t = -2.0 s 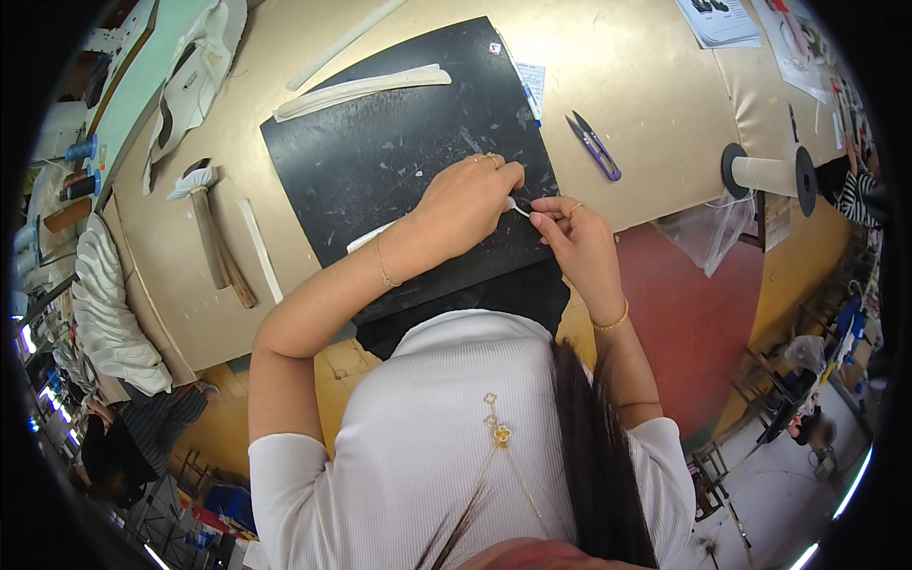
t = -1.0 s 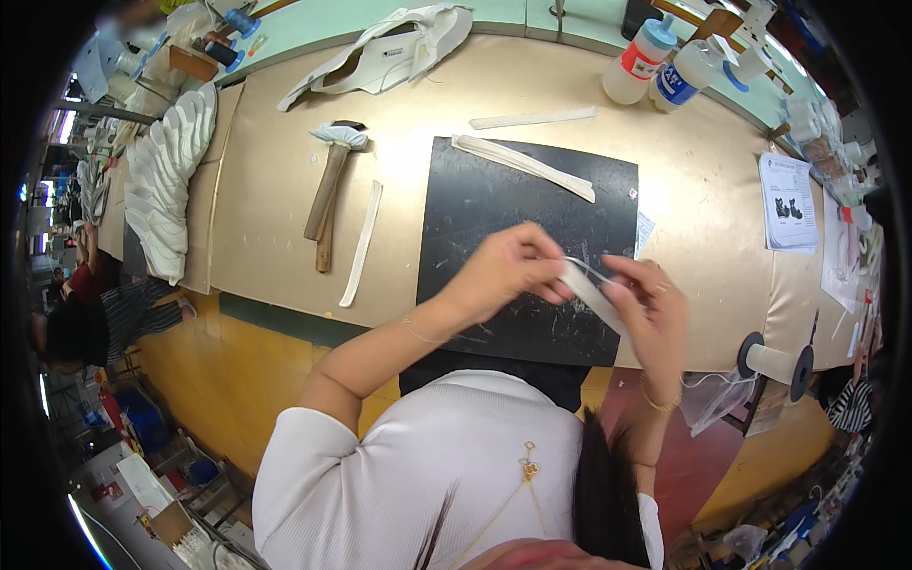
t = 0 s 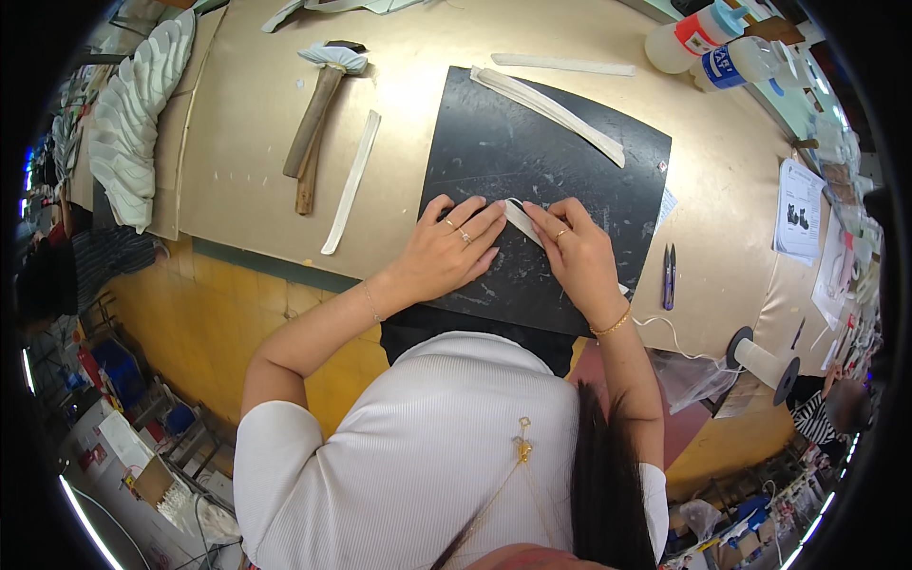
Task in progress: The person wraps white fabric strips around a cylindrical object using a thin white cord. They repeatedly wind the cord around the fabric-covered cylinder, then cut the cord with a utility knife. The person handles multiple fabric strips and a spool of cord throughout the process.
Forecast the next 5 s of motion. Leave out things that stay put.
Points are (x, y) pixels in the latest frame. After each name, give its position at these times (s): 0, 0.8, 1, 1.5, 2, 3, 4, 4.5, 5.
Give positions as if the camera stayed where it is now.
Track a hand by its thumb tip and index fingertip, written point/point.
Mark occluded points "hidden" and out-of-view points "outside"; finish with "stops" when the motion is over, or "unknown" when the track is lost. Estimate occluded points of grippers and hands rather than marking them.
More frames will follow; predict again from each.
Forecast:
white fabric strip: (542, 239) (530, 225) (525, 224) (525, 225) (524, 224) (526, 230) (542, 241) (554, 249) (552, 249)
left hand: (487, 251)/(501, 219) (487, 251)/(504, 215) (488, 254)/(506, 220) (489, 253)/(504, 217) (485, 250)/(504, 218) (488, 250)/(512, 213) (497, 253)/(523, 222) (493, 248)/(522, 219) (496, 256)/(526, 226)
right hand: (536, 228)/(526, 204) (544, 243)/(523, 217) (546, 247)/(528, 221) (544, 247)/(528, 221) (542, 248)/(527, 224) (543, 245)/(529, 220) (554, 249)/(541, 229) (583, 280)/(573, 256) (577, 282)/(570, 256)

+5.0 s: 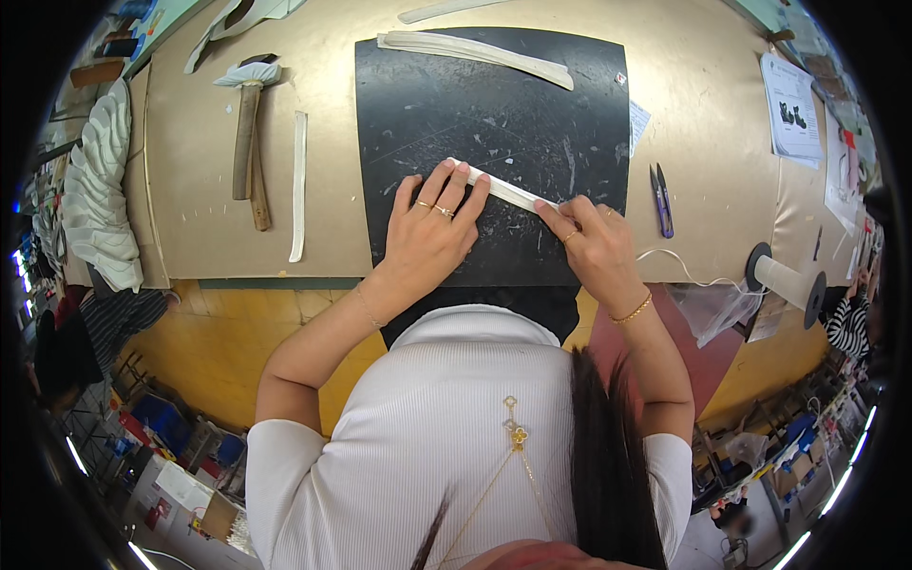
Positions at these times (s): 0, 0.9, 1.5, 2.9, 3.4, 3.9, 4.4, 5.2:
white fabric strip: (520, 198) (516, 201) (514, 190) (516, 200) (517, 201) (518, 201) (516, 202) (501, 192)
purple thread snips: (661, 202) (661, 202) (661, 202) (661, 202) (661, 202) (661, 202) (661, 202) (664, 177)
thin white cord: (670, 255) (668, 260) (674, 260) (693, 250) (695, 253) (695, 254) (695, 253) (659, 243)
left hand: (464, 219)/(484, 180) (507, 250)/(521, 205) (521, 244)/(529, 201) (547, 270)/(562, 221) (558, 274)/(573, 223) (560, 276)/(579, 224) (565, 276)/(591, 230) (588, 232)/(587, 222)
right hand: (556, 227)/(540, 201) (562, 229)/(542, 204) (567, 225)/(545, 199) (600, 248)/(587, 221) (615, 251)/(604, 227) (626, 253)/(611, 229) (621, 254)/(609, 231) (653, 176)/(663, 174)

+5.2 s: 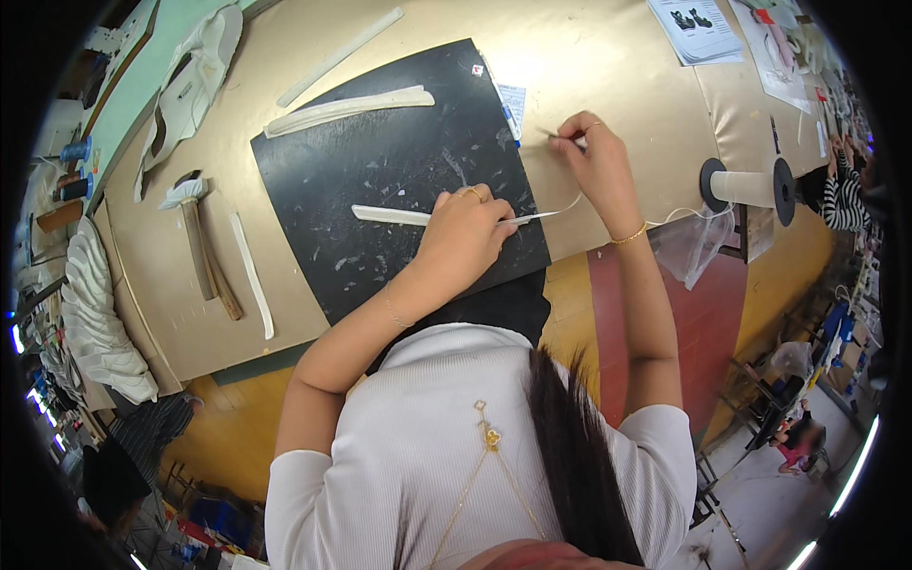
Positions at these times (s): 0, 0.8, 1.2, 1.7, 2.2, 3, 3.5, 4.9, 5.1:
white fabric strip: (422, 219) (396, 214) (396, 219) (396, 219) (501, 202) (240, 268) stops
white fabric strip: (348, 105) (348, 105) (348, 105) (348, 105) (348, 105) (348, 105) (357, 107) (221, 219) (312, 172)
white fabric strip: (348, 110) (348, 110) (348, 110) (348, 110) (348, 110) (348, 110) (356, 111) (231, 223) (317, 177)
purple thread snips: (570, 141) (538, 195) (538, 192) (542, 187) (550, 178) (547, 195) stops
thin white cord: (563, 209) (583, 150) (576, 147) (587, 150) (588, 141) (588, 141) (614, 165) (199, 152) (155, 200)
left hand: (509, 226)/(506, 216) (517, 198)/(509, 194) (519, 197)/(509, 195) (520, 196)/(509, 198) (510, 200)/(501, 206) (238, 199)/(222, 194) (284, 131)/(277, 126) (223, 227)/(227, 229) (299, 177)/(296, 182)
right hand: (557, 145)/(567, 138) (533, 201)/(536, 191) (534, 197)/(535, 187) (538, 195)/(544, 182) (544, 184)/(548, 172) (575, 163)/(587, 148) (613, 156)/(618, 153) (422, 84)/(436, 89) (405, 118)/(418, 119)

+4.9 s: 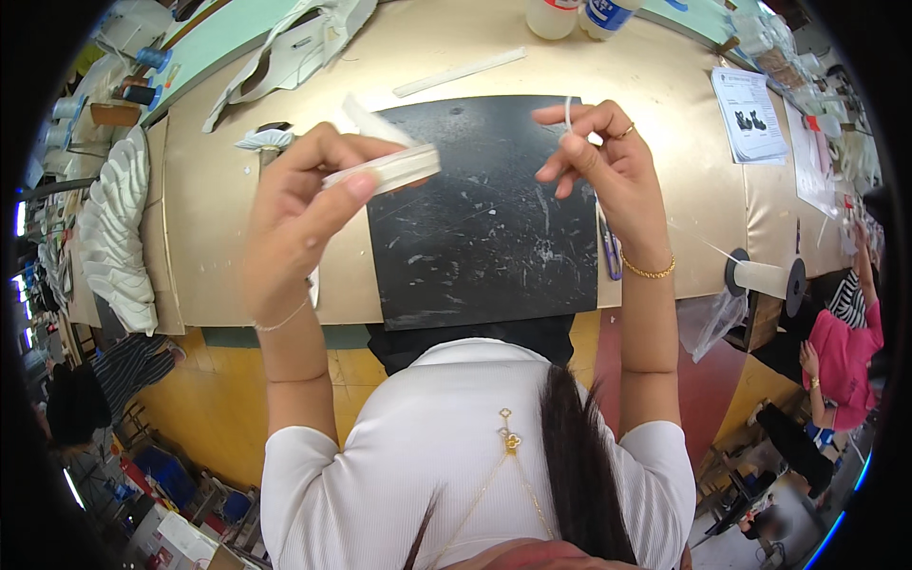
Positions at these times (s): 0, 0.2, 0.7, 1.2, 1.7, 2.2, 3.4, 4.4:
white fabric strip: (390, 168) (460, 165) (532, 173) (609, 183) (514, 214) (488, 229) (469, 230) (447, 230)
white fabric strip: (390, 177) (460, 170) (530, 179) (532, 190) (446, 140) stops
thin white cord: (569, 117) (531, 121) (571, 138) (758, 287) (539, 190) (500, 191) (400, 264) (398, 222)
left hand: (372, 177)/(363, 183) (442, 165)/(430, 168) (513, 167)/(523, 152) (509, 172)/(502, 167) (469, 153)/(465, 140) (452, 224)/(445, 205) (415, 264)/(413, 252) (452, 280)/(437, 240)
right hand: (565, 128)/(567, 135) (545, 150)/(547, 154) (558, 165)/(559, 166) (675, 186)/(668, 188) (535, 214)/(543, 214) (518, 209)/(518, 204) (451, 260)/(456, 257) (449, 220)/(456, 230)

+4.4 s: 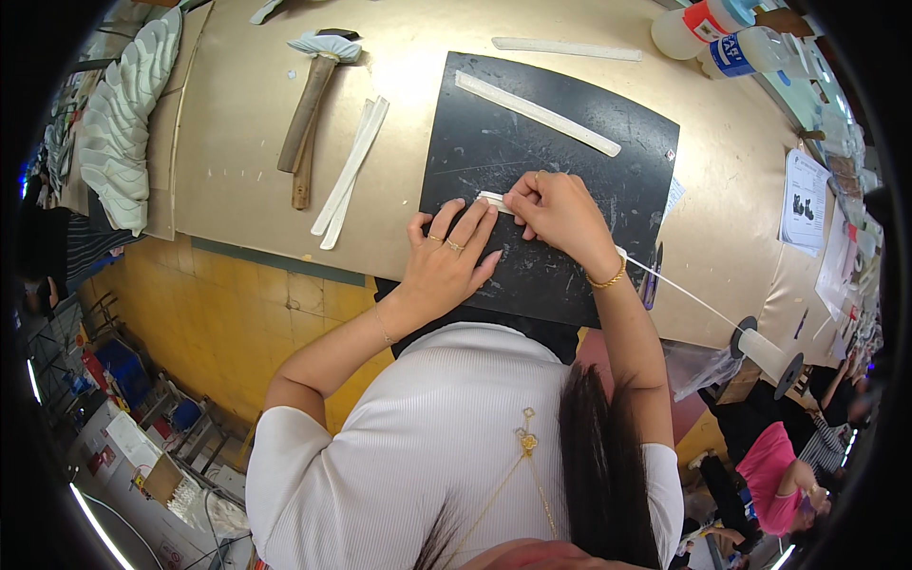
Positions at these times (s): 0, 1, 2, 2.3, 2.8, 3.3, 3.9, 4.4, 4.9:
white fabric strip: (507, 207) (545, 219) (546, 220) (548, 221) (549, 222) (557, 225) stops
thin white cord: (499, 199) (533, 208) (548, 216) (548, 217) (548, 218) (595, 239) (624, 286) (626, 272) (573, 229)
left hand: (490, 256)/(490, 212) (489, 254)/(492, 208) (507, 256)/(522, 208) (520, 262)/(540, 215) (519, 258)/(537, 214) (532, 255)/(548, 217) stops
right hand: (512, 197)/(513, 208) (560, 212)/(571, 218) (561, 216)/(568, 222) (559, 218)/(567, 222) (559, 218)/(567, 222) (626, 249)/(631, 249) (662, 334)/(667, 336) (716, 377)/(728, 366) (574, 238)/(586, 232)

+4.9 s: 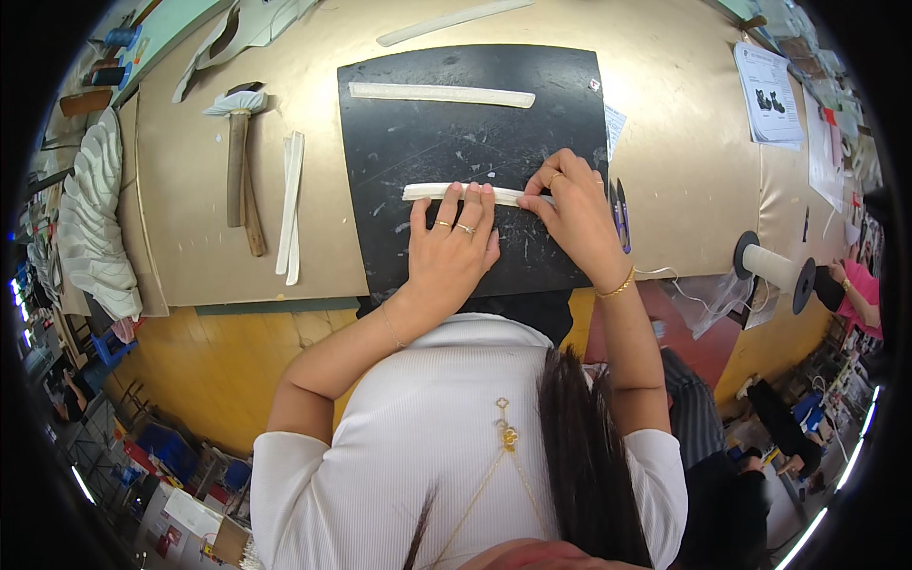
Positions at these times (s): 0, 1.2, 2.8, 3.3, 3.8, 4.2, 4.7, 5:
white fabric strip: (500, 195) (493, 196) (488, 201) (486, 196) (487, 196) (488, 196) (463, 195) (461, 192)
thin white cord: (519, 194) (535, 197) (576, 212) (575, 213) (570, 214) (570, 214) (567, 235) (574, 231)
left hand: (487, 234)/(488, 191) (512, 248)/(522, 203) (544, 260)/(560, 212) (544, 254)/(566, 208) (539, 254)/(563, 208) (536, 251)/(567, 210) (555, 219)/(562, 203) (557, 218)/(570, 197)
right hand: (522, 203)/(533, 193) (545, 199)/(557, 203) (583, 210)/(592, 216) (578, 239)/(579, 219) (573, 245)/(572, 217) (576, 250)/(570, 216) (569, 242)/(572, 230) (583, 233)/(585, 215)

